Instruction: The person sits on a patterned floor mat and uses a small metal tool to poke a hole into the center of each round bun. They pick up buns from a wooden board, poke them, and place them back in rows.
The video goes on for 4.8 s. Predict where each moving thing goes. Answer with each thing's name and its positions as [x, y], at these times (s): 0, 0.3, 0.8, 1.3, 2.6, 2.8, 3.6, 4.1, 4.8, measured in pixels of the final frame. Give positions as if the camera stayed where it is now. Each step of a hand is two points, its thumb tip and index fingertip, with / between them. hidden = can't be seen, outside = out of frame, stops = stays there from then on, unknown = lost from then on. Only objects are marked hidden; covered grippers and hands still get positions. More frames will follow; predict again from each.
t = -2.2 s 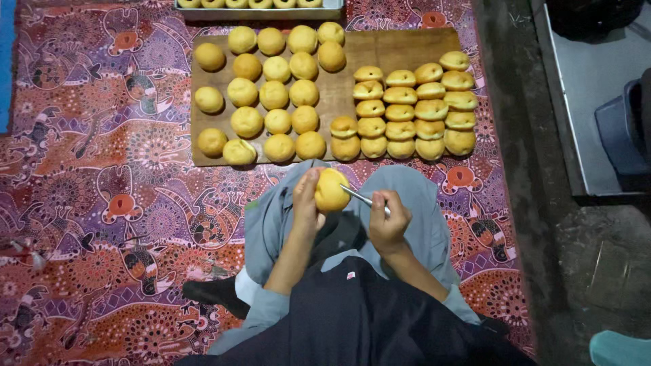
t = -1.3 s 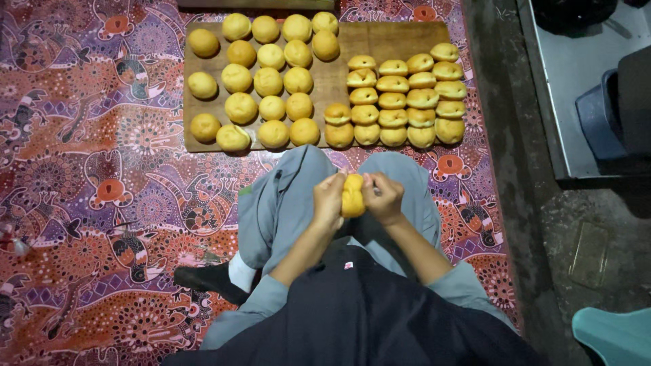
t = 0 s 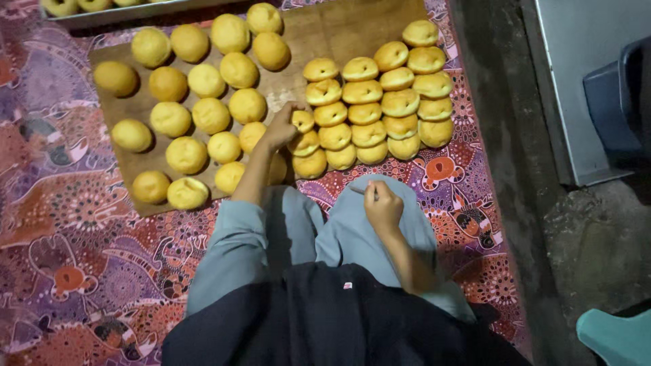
small metal poking tool: [365, 193] [368, 186] [370, 180] [363, 189] [352, 266] [355, 261] [351, 253] [348, 221] [366, 176]
round golden bun: [272, 51] [272, 51] [289, 53] [292, 184] [323, 270] [328, 263] [330, 257] [321, 219] [292, 93]
left hand: [296, 128]/[304, 105] [289, 103]/[292, 97] [294, 67]/[268, 41] [272, 178]/[277, 154] [319, 250]/[324, 241] [318, 243]/[324, 236] [316, 235]/[324, 228] [330, 240]/[315, 198] [291, 100]/[296, 79]
right hand: [370, 183]/[371, 187] [374, 177]/[375, 182] [377, 174]/[378, 176] [370, 181]/[371, 184] [342, 254]/[340, 256] [346, 247]/[344, 247] [340, 240]/[342, 244] [340, 209]/[342, 210] [374, 167]/[375, 170]

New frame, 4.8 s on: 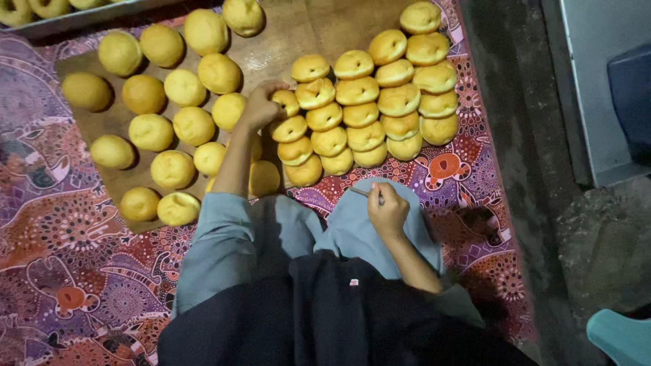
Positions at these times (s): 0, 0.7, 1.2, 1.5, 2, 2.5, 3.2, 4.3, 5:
small metal poking tool: [366, 194] [373, 187] [363, 195] [342, 249] [341, 329] [356, 313] [346, 278] [359, 217] [357, 217]
round yellow bun: [243, 15] [270, 18] [292, 188] [281, 263] [309, 334] [323, 336] [323, 298] [273, 90] [273, 99]
left hand: [282, 112]/[287, 86] [270, 27]/[254, 4] [269, 177]/[276, 154] [257, 248]/[266, 225] [307, 314]/[302, 293] [325, 315]/[329, 296] [313, 271]/[318, 259] [263, 100]/[266, 74] [267, 187]/[240, 182]
right hand: [374, 184]/[376, 187] [382, 177]/[382, 180] [369, 187]/[369, 188] [357, 238]/[350, 244] [345, 321]/[343, 316] [344, 305]/[345, 306] [332, 269]/[337, 271] [367, 208]/[368, 211] [363, 208]/[366, 213]

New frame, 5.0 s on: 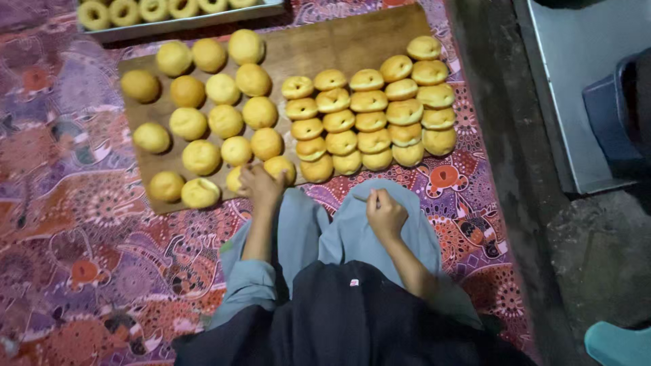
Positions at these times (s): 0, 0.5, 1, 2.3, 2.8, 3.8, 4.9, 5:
small metal poking tool: [366, 200] [364, 213] [363, 219] [339, 281] [345, 260] [344, 244] [354, 217] [354, 216]
round golden bun: [281, 171] [283, 170] [268, 176] [306, 255] [318, 268] [325, 248] [284, 163] [283, 170]
left hand: [284, 173]/[259, 165] [289, 177]/[261, 156] [273, 181]/[256, 170] [299, 249]/[297, 235] [318, 253]/[321, 241] [322, 237]/[322, 224] [282, 171]/[283, 144] [275, 151]/[260, 132]
right hand: [373, 191]/[375, 197] [369, 203]/[375, 207] [368, 208]/[373, 212] [348, 269]/[346, 270] [334, 249]/[333, 251] [331, 233]/[334, 238] [358, 207]/[363, 215] [358, 208]/[363, 216]

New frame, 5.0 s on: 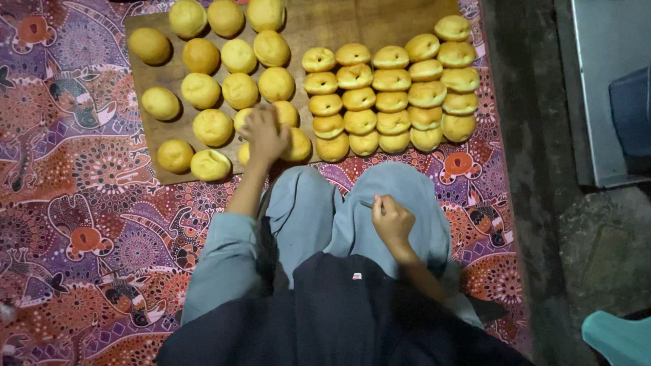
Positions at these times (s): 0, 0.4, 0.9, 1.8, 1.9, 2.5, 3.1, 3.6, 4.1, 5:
small metal poking tool: [371, 205] [369, 207] [358, 225] [374, 251] [373, 247] [365, 237] [400, 199] [381, 187] [378, 187] [367, 238]
round golden bun: [284, 114] [282, 113] [296, 210] [343, 255] [343, 245] [341, 239] [295, 149] [294, 130] stops
round yellow bun: [277, 84] [277, 84] [277, 84] [277, 84] [277, 84] [277, 84] [277, 84] [277, 84] [282, 93] [314, 218]
left hand: [290, 130]/[276, 108] [286, 122]/[268, 104] [273, 205]/[282, 190] [347, 242]/[346, 231] [347, 236]/[344, 225] [328, 224]/[335, 215] [298, 166]/[292, 132] [293, 119]/[294, 106] [286, 102]/[271, 81] [306, 217]/[301, 196]
right hand: [376, 197]/[381, 206] [373, 200]/[377, 209] [365, 216]/[364, 221] [367, 234]/[363, 242] [365, 235]/[364, 236] [357, 223]/[357, 225] [395, 187]/[394, 193] [389, 179]/[390, 182] [386, 180]/[387, 185] [385, 228]/[379, 230]

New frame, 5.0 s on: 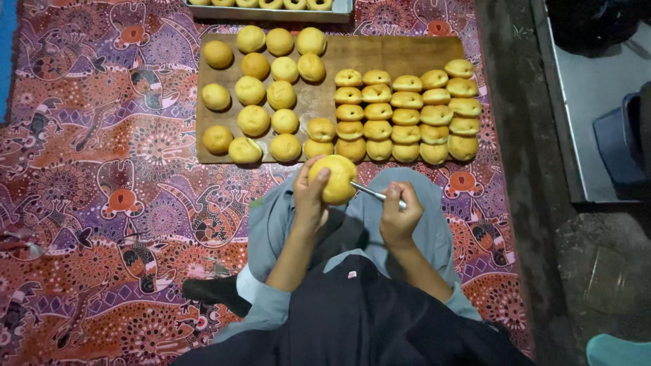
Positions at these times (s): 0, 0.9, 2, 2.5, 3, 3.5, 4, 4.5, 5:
small metal poking tool: [377, 195] [390, 207] [372, 189] [395, 165] [385, 181] [379, 179] [372, 167] [382, 193] [394, 198]
round yellow bun: [333, 179] [356, 200] [352, 201] [326, 131] [322, 112] stops
round yellow bun: [311, 68] [311, 68] [311, 68] [311, 68] [311, 68] [316, 66] [321, 144] [356, 186] [366, 197]
left hand: [326, 172]/[323, 158] [353, 190]/[352, 179] [348, 183]/[348, 178] [329, 148]/[327, 117] [318, 123]/[325, 105] [320, 74]/[303, 60] [306, 132]/[311, 130] [360, 171]/[360, 160] [367, 178]/[371, 172]
right hand: [393, 186]/[388, 190] [386, 190]/[385, 194] [362, 178]/[364, 182] [406, 153]/[403, 159] [392, 174]/[392, 180] [386, 173]/[387, 178] [388, 159]/[380, 166] [386, 177]/[383, 182] [389, 184]/[387, 190]

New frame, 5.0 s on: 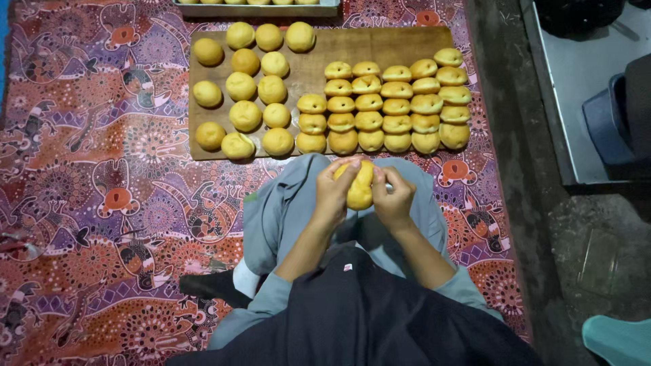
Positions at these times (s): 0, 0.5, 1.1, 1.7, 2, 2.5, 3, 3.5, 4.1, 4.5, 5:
small metal poking tool: [384, 185] [383, 199] [373, 198] [372, 177] [414, 168] [384, 179] [383, 176] [383, 171] [371, 156] [371, 186] [386, 198]
round yellow bun: [357, 185] [353, 200] [347, 204] [351, 184] [308, 119] [312, 93] [311, 86] stops
round yellow bun: [300, 37] [300, 37] [300, 37] [300, 37] [300, 37] [300, 37] [300, 37] [310, 31] [319, 138] [339, 178] [358, 204]
left hand: [357, 166]/[361, 161] [356, 179]/[359, 176] [345, 178]/[354, 179] [361, 205]/[345, 165] [310, 133]/[307, 107] [301, 99]/[307, 84] [302, 66]/[297, 65] [311, 45]/[301, 23] [302, 126]/[308, 119] [337, 168]/[339, 156] [349, 178]/[357, 183]
right hand: [379, 171]/[378, 177] [370, 187]/[369, 195] [361, 186]/[360, 196] [363, 163]/[365, 167] [415, 154]/[414, 164] [390, 169]/[392, 176] [390, 170]/[392, 177] [389, 164]/[391, 170] [387, 145]/[379, 155] [379, 174]/[374, 176] [378, 182]/[378, 191]

